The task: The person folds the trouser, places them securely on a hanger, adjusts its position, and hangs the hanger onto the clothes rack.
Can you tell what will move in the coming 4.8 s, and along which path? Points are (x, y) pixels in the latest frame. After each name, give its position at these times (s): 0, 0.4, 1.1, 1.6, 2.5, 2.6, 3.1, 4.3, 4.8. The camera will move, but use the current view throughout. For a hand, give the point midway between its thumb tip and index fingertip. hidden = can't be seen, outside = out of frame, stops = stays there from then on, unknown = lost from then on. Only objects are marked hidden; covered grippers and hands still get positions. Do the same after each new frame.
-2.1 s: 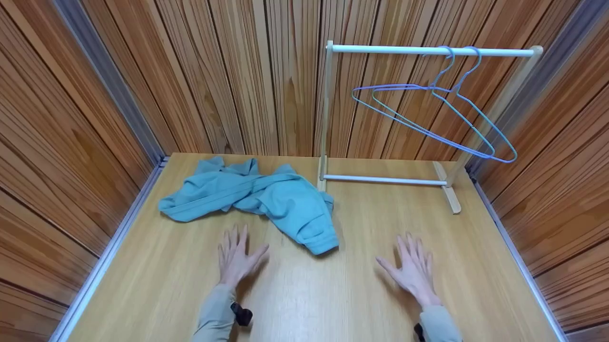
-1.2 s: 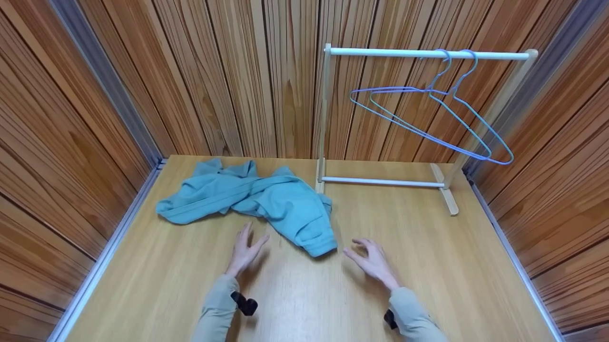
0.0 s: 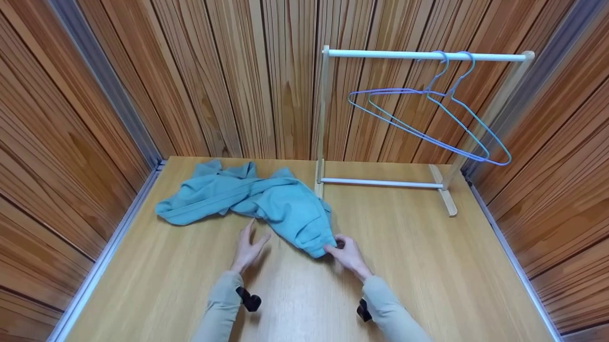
teal trousers: (254, 199) (261, 203) (272, 210) (280, 215) (281, 218) (280, 218) (278, 218) hidden (285, 233)
right hand: (331, 246) (347, 246) unknown

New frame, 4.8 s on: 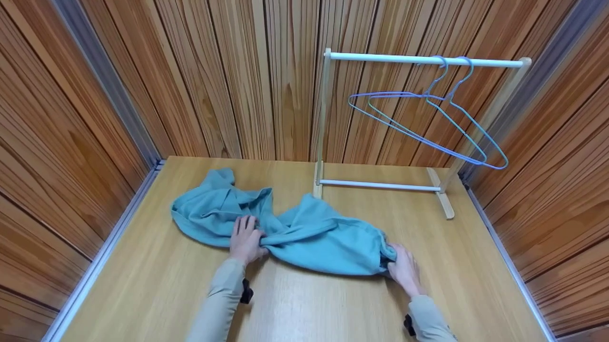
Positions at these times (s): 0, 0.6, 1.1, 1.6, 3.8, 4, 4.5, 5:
teal trousers: (284, 234) (286, 235) (290, 237) (299, 247) (325, 242) (322, 247) (315, 254) (315, 254)
left hand: (271, 245) (274, 246) (274, 250) (285, 257) (220, 223) (206, 216) (231, 259) (221, 269)
right hand: (395, 254) (404, 252) (410, 253) (429, 253) (454, 244) (457, 245) (449, 245) (451, 253)

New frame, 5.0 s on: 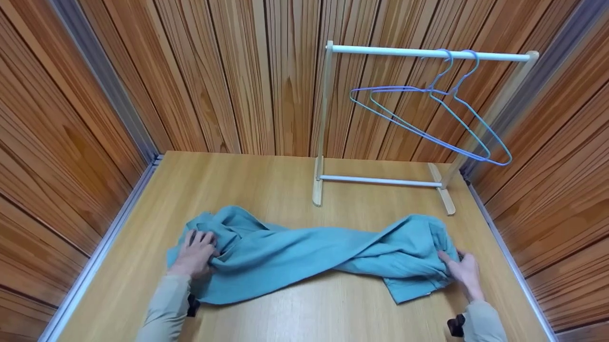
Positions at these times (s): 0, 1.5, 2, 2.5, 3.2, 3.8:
left hand: (221, 265) (235, 209) (223, 230) unknown
right hand: (452, 249) (448, 232) (421, 246) (399, 233) (363, 227) (374, 223)

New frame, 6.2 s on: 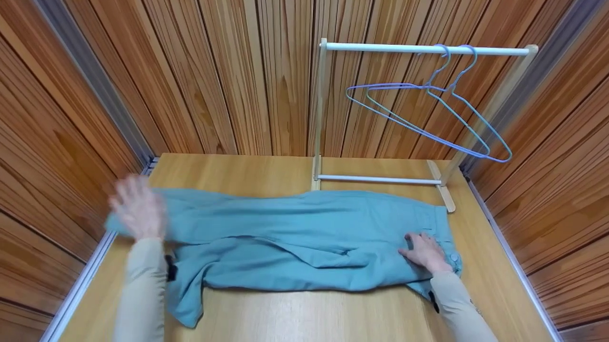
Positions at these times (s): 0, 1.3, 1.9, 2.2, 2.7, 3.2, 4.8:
left hand: (164, 191) (241, 232) (244, 236) (237, 252) (208, 262) (196, 262) (173, 227)
right hand: (407, 244) (422, 243) (427, 245) (411, 248) (400, 265) (401, 260) (415, 268)

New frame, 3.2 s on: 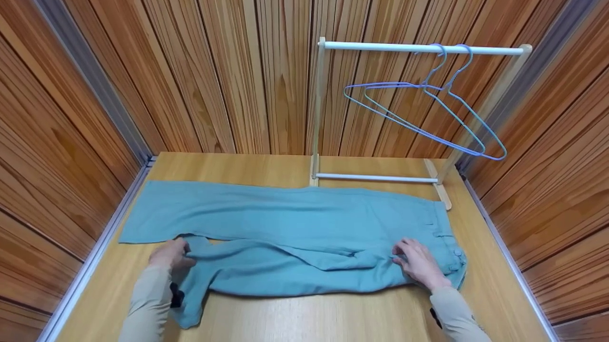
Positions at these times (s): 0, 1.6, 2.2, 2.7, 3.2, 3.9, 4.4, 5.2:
left hand: (194, 260) (171, 225) (259, 282) (261, 265) (260, 271) (254, 251) (261, 240) (224, 230)
right hand: (398, 257) (412, 265) (412, 274) (429, 276) unknown

